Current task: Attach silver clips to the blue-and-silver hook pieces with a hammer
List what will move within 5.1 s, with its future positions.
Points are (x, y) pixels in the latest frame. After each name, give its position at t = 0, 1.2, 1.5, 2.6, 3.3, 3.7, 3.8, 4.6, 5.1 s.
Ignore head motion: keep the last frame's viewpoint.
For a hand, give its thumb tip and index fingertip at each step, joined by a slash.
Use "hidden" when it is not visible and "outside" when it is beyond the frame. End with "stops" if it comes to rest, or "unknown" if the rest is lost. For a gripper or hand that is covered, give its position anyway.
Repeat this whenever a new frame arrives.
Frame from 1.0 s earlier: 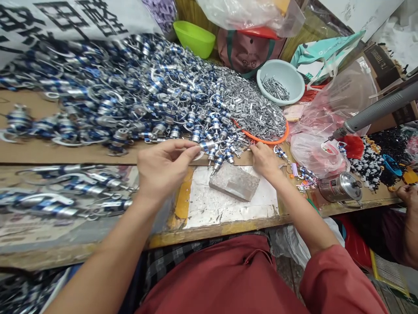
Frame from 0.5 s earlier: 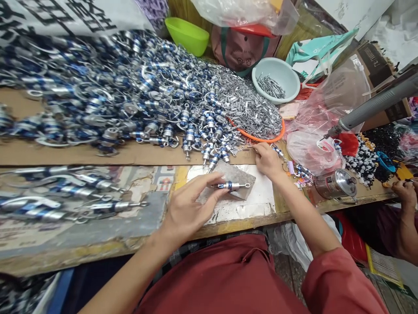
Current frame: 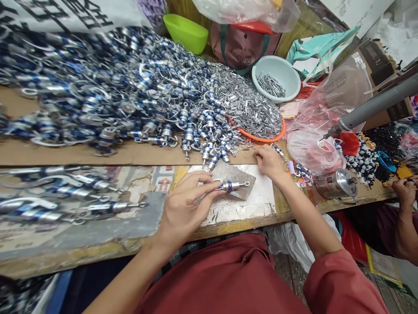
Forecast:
blue-and-silver hook piece: (228, 186) (224, 189) (224, 191) (230, 200) (228, 197) (229, 197) stops
wooden-handled hammer: hidden (291, 197) (291, 197) (291, 197) (291, 197) (291, 197) (291, 197) (292, 196) (278, 202)
left hand: (220, 190)/(225, 185) (215, 187)/(219, 188) (217, 190)/(224, 193) (231, 201)/(218, 171) (231, 202)/(219, 173) (231, 202)/(223, 173) (230, 201)/(219, 172) (232, 198)/(206, 172) (232, 197)/(206, 173)
right hand: (257, 156)/(252, 158) (228, 199)/(226, 194) (239, 200)/(224, 200) (252, 159)/(245, 156) (241, 198)/(230, 199) (242, 195)/(231, 197) (243, 194)/(231, 197) (280, 189)/(280, 182) (270, 207)/(252, 192)

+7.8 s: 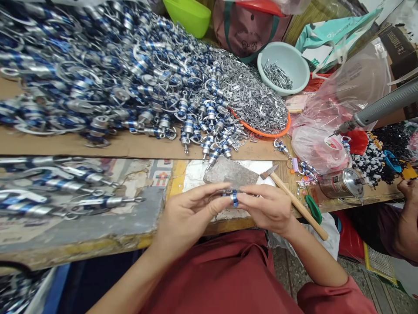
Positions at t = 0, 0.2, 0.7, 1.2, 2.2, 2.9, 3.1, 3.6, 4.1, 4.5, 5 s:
wooden-handled hammer: (296, 202) (296, 202) (296, 202) (296, 202) (296, 202) (297, 194) (288, 208) (297, 201) stops
left hand: (232, 201)/(231, 187) (232, 199)/(225, 179) (235, 198)/(215, 171) (234, 198)/(214, 171) (235, 198)/(216, 172) (234, 198)/(215, 172) (235, 197)/(213, 171) (234, 199)/(223, 182) (232, 195)/(233, 195) (232, 199)/(230, 182) (233, 200)/(233, 199)
right hand: (242, 205)/(235, 203) (239, 192)/(234, 190) (256, 142)/(249, 139) (242, 186)/(241, 192) (234, 191)/(224, 187) (282, 192)/(279, 178) (278, 205)/(261, 191) (282, 198)/(279, 180) (246, 148)/(241, 150) (245, 163)/(241, 165) (239, 210)/(236, 203)

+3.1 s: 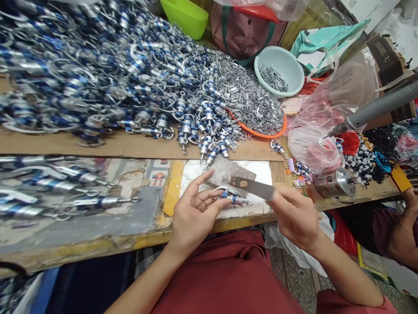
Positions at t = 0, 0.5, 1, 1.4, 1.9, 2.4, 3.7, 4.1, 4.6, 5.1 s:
wooden-handled hammer: (284, 204) (293, 200) (293, 200) (293, 201) (294, 201) (294, 201) (294, 201) (294, 201) (294, 201) (291, 196)
left hand: (233, 197)/(211, 171) (232, 198)/(221, 182) (230, 194)/(231, 194) (231, 198)/(229, 181) (231, 199)/(232, 198) (232, 202)/(231, 204) (237, 200)/(215, 171) stops
right hand: (275, 203)/(259, 189) (279, 197)/(276, 179) (243, 149)/(239, 150) (243, 163)/(239, 165) (238, 208)/(234, 201) (245, 215)/(236, 216) (245, 164)/(241, 168) (235, 184)/(227, 191) (241, 206)/(237, 205) (277, 190)/(277, 181)

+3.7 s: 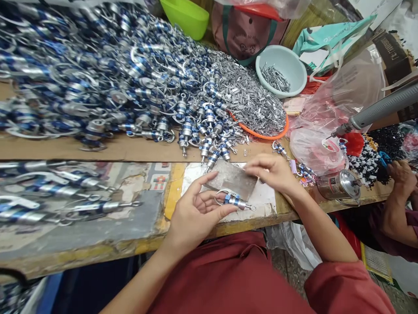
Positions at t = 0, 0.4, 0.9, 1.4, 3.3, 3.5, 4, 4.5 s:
blue-and-silver hook piece: hidden hidden (206, 149) (206, 149) (204, 141) (192, 142) (224, 191) (224, 192)
left hand: (238, 204)/(216, 174) (237, 205)/(216, 175) (236, 205)/(217, 175) (237, 205)/(216, 176) (211, 150)/(208, 132) (208, 157)/(188, 125) (226, 193)/(219, 187) (225, 196)/(224, 189)
right hand: (246, 167)/(242, 170) (236, 189)/(227, 196) (242, 210)/(237, 209) (279, 192)/(278, 183) (251, 154)/(245, 153) (251, 152)/(248, 151) (230, 184)/(224, 187) (228, 189)/(226, 197)

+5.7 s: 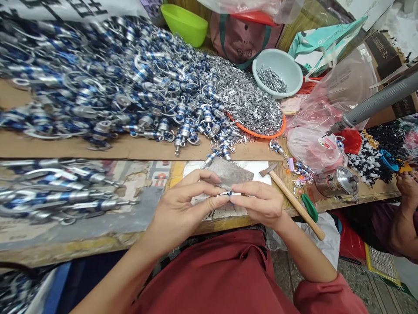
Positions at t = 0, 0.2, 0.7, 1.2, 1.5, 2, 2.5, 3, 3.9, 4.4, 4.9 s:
left hand: (227, 197)/(227, 197) (227, 192)/(224, 186) (228, 193)/(211, 170) (229, 195)/(207, 172) (228, 196)/(204, 171) (228, 196)/(206, 171) stops
right hand: (240, 201)/(229, 204) (233, 201)/(226, 200) (246, 150)/(240, 150) (247, 145)/(240, 142) (242, 179)/(235, 181) (225, 186)/(215, 186) (219, 192)/(212, 190) (221, 192)/(218, 193) (234, 186)/(229, 190) (228, 188)/(221, 183) (284, 191)/(285, 184)

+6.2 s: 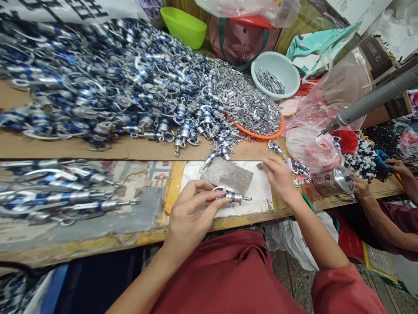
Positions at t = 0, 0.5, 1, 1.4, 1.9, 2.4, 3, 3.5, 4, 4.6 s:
left hand: (226, 196)/(227, 193) (228, 195)/(229, 194) (230, 198)/(230, 183) (232, 197)/(235, 188) (227, 194)/(231, 196) (232, 197)/(235, 195) (233, 196)/(211, 169) (234, 194)/(206, 167) (232, 197)/(205, 167) (229, 197)/(210, 172)
right hand: (265, 164)/(258, 160) (245, 147)/(239, 147) (236, 190)/(231, 191) (235, 193)/(230, 193) (239, 205)/(233, 200) (238, 209)/(234, 202) (239, 147)/(235, 147) (249, 151)/(244, 149) (226, 191)/(220, 192) (231, 187)/(226, 191)

